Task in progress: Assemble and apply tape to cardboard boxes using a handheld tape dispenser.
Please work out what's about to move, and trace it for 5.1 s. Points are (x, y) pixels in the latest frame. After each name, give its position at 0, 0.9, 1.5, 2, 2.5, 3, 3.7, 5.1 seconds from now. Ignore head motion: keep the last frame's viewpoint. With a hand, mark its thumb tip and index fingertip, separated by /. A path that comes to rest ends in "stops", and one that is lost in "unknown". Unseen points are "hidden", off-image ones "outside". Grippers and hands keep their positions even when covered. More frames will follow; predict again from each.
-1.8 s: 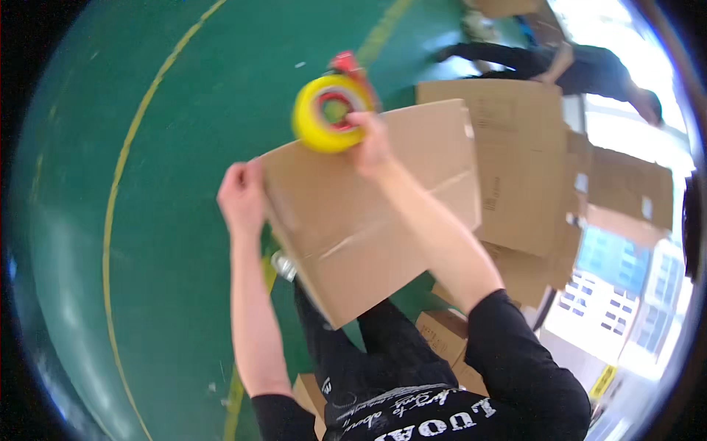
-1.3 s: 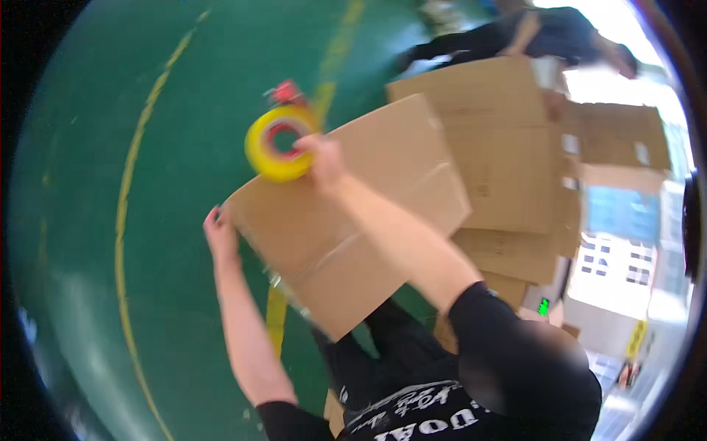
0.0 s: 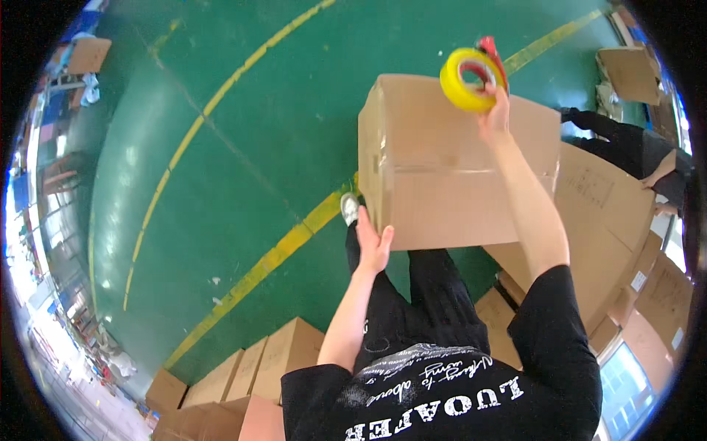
red tape dispenser with yellow roll: (475, 76) (511, 101) (353, 165) (533, 231) (484, 227) (465, 296) (418, 342) (581, 292)
brown cardboard box: (453, 165) (366, 152) (112, 281) (306, 251) stops
left hand: (392, 227)/(362, 207) (221, 253)/(235, 255) outside (353, 331)/(353, 330) (294, 246)/(293, 243) (258, 208)/(251, 206) (512, 244)/(506, 231) (590, 269)/(591, 259)
right hand: (492, 88)/(485, 84) (525, 110)/(510, 99) (384, 179)/(361, 151) (531, 208)/(523, 209) (491, 235)/(488, 230) (468, 303)/(464, 301) (426, 341)/(426, 334) (579, 301)/(580, 291)

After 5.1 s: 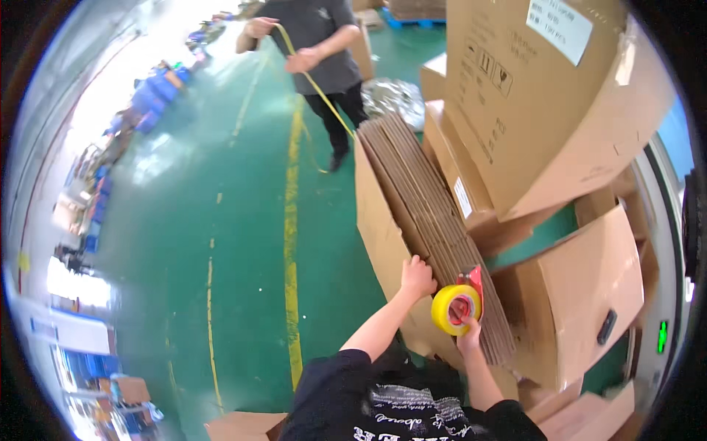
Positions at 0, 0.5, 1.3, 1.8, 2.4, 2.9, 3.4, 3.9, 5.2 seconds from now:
red tape dispenser with yellow roll: (458, 306) (414, 334) (353, 336) (366, 345) (301, 363) (296, 354) (308, 355) (286, 309) (286, 372)
brown cardboard box: (392, 254) (355, 319) (311, 402) (303, 397) (272, 402) (273, 391) (241, 397) (240, 383) (251, 360)
left hand: (434, 280)/(422, 275) (380, 324)/(367, 330) (295, 434)/(273, 432) (268, 422)/(257, 420) (275, 436)/(265, 435) (267, 438)/(260, 438) (254, 422)/(247, 421) (273, 427)/(269, 427) (306, 393)/(280, 392)
right hand: (463, 318)/(463, 302) (428, 341)/(427, 313) (364, 339)/(361, 317) (371, 350)/(378, 331) (314, 364)/(311, 347) (297, 365)/(299, 350) (317, 358)/(307, 339) (295, 312)/(292, 297) (287, 373)/(284, 360)

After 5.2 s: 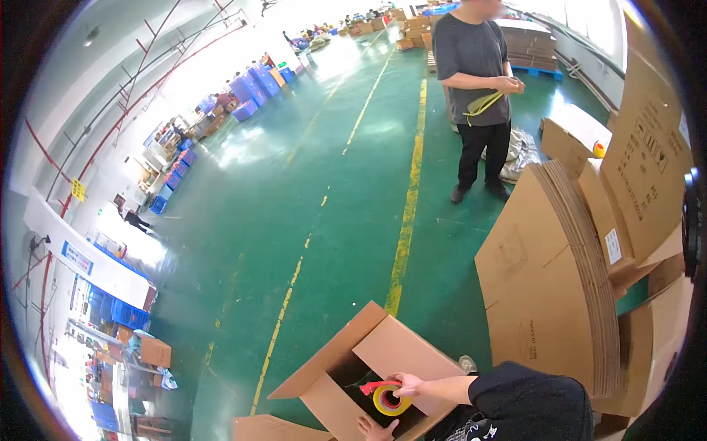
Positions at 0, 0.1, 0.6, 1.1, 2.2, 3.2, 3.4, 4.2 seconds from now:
red tape dispenser with yellow roll: (389, 396) (392, 392) (411, 383) (428, 363) (330, 310) (377, 355) (383, 354) (398, 348)
brown cardboard box: (365, 377) (367, 370) (381, 376) (382, 379) (376, 374) (384, 390) stops
left hand: (397, 420)/(363, 414) (402, 415)/(367, 410) (389, 404)/(385, 407) (383, 399)/(368, 403) (409, 385)/(369, 398) outside (399, 430)/(367, 431) (391, 373)/(366, 373)
right hand: (393, 397)/(388, 383) (395, 391)/(391, 377) (416, 380)/(416, 365) (434, 360)/(432, 351) (341, 311)/(335, 303) (392, 349)/(384, 341) (390, 346)/(387, 347) (407, 347)/(401, 343)

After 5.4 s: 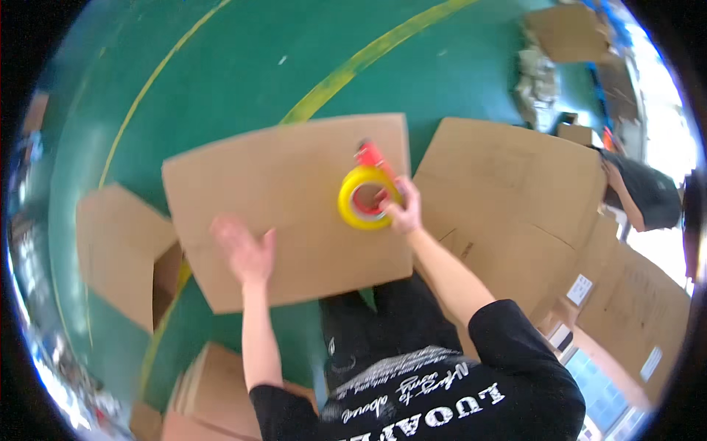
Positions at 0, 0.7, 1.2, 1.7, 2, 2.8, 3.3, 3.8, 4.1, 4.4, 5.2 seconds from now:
red tape dispenser with yellow roll: (370, 193) (384, 199) (372, 192) (378, 197) (384, 192) (177, 264) (218, 233) (220, 255) (219, 262) (214, 264) (211, 263)
brown cardboard box: (289, 212) (311, 199) (293, 196) (292, 203) (292, 206) (300, 200) (306, 203) (322, 197) (313, 206) stops
left hand: (265, 231)/(225, 219) (209, 249)/(182, 248) (208, 250)/(181, 247) (215, 237)/(189, 226) (287, 224)/(247, 204) (280, 223)/(266, 202) (311, 220)/(297, 203) (325, 211)/(293, 195) (233, 280)/(227, 269) (179, 262)/(192, 249) (183, 248)/(190, 248)
right hand: (384, 203)/(387, 189) (389, 212)/(403, 189) (376, 208)/(392, 192) (383, 212)/(394, 202) (390, 209)/(399, 201) (209, 270)/(183, 242) (241, 240)/(223, 219) (245, 246)/(227, 239) (252, 257)/(234, 237) (240, 260)/(222, 246) (241, 265)/(222, 248)

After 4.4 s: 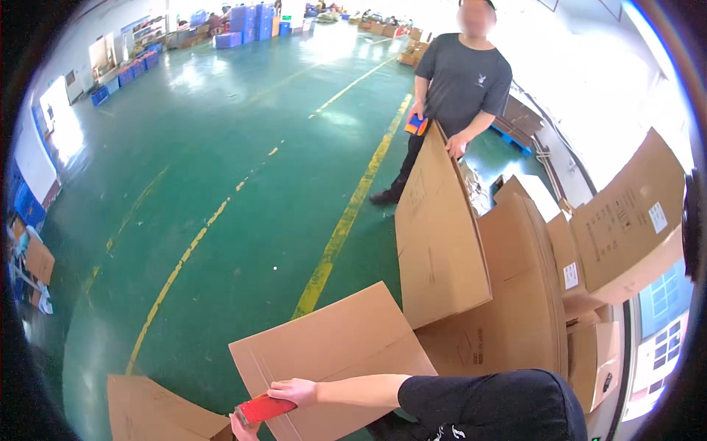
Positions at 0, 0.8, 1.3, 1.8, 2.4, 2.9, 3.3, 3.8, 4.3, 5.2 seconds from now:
red tape dispenser with yellow roll: (265, 408) (263, 406) (259, 405) (267, 400) (307, 388) (309, 386) (313, 390) (309, 391) (312, 390) (434, 315)
brown cardboard box: (331, 358) (331, 358) (331, 358) (331, 358) (331, 358) (331, 358) (333, 359) (321, 365) (331, 364) (328, 373)
left hand: (232, 415)/(241, 407) (233, 405)/(239, 405) (229, 405)/(235, 406) (234, 405)/(238, 408) (231, 404)/(237, 407) (237, 395)/(241, 398) (264, 394)/(256, 395) (279, 406)/(249, 388) (292, 409)/(262, 388) (282, 416)/(249, 393)
right hand: (287, 403)/(269, 393) (289, 405)/(270, 393) (287, 406)/(268, 395) (284, 397)/(276, 394) (331, 385)/(309, 374) (333, 384)/(310, 372) (335, 386)/(312, 375) (336, 385)/(310, 375) (339, 383)/(318, 375) (452, 310)/(442, 299)

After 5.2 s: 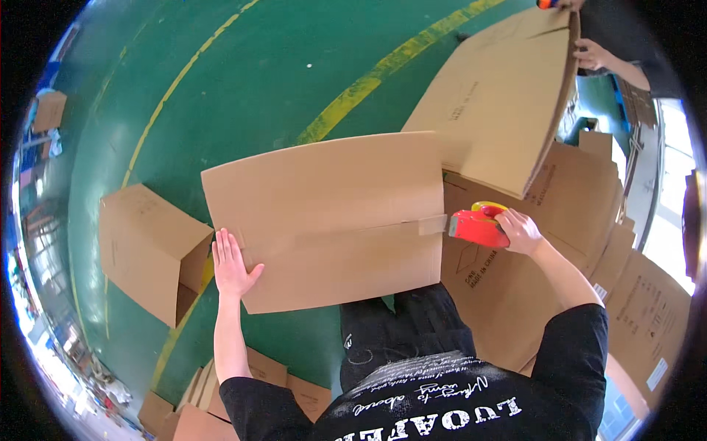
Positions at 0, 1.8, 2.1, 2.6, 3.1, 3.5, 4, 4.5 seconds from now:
red tape dispenser with yellow roll: (481, 226) (383, 239) (379, 238) (385, 239) (418, 227) (423, 217) (455, 260) (439, 234)
brown cardboard box: (329, 223) (297, 193) (294, 192) (286, 193) (274, 225) (283, 225) (265, 225) (262, 222)
left hand: (259, 265)/(228, 233) (356, 266)/(352, 225) (355, 266)/(353, 226) (356, 263)/(355, 224) (368, 255)/(368, 217) (354, 266)/(357, 244) (372, 252)/(360, 232) (288, 228)/(277, 217)
right hand: (500, 235)/(500, 217) (401, 242)/(398, 232) (401, 243)/(394, 231) (407, 243)/(399, 230) (441, 234)/(438, 225) (403, 226)/(407, 221) (453, 267)/(464, 263) (447, 242)/(449, 240)

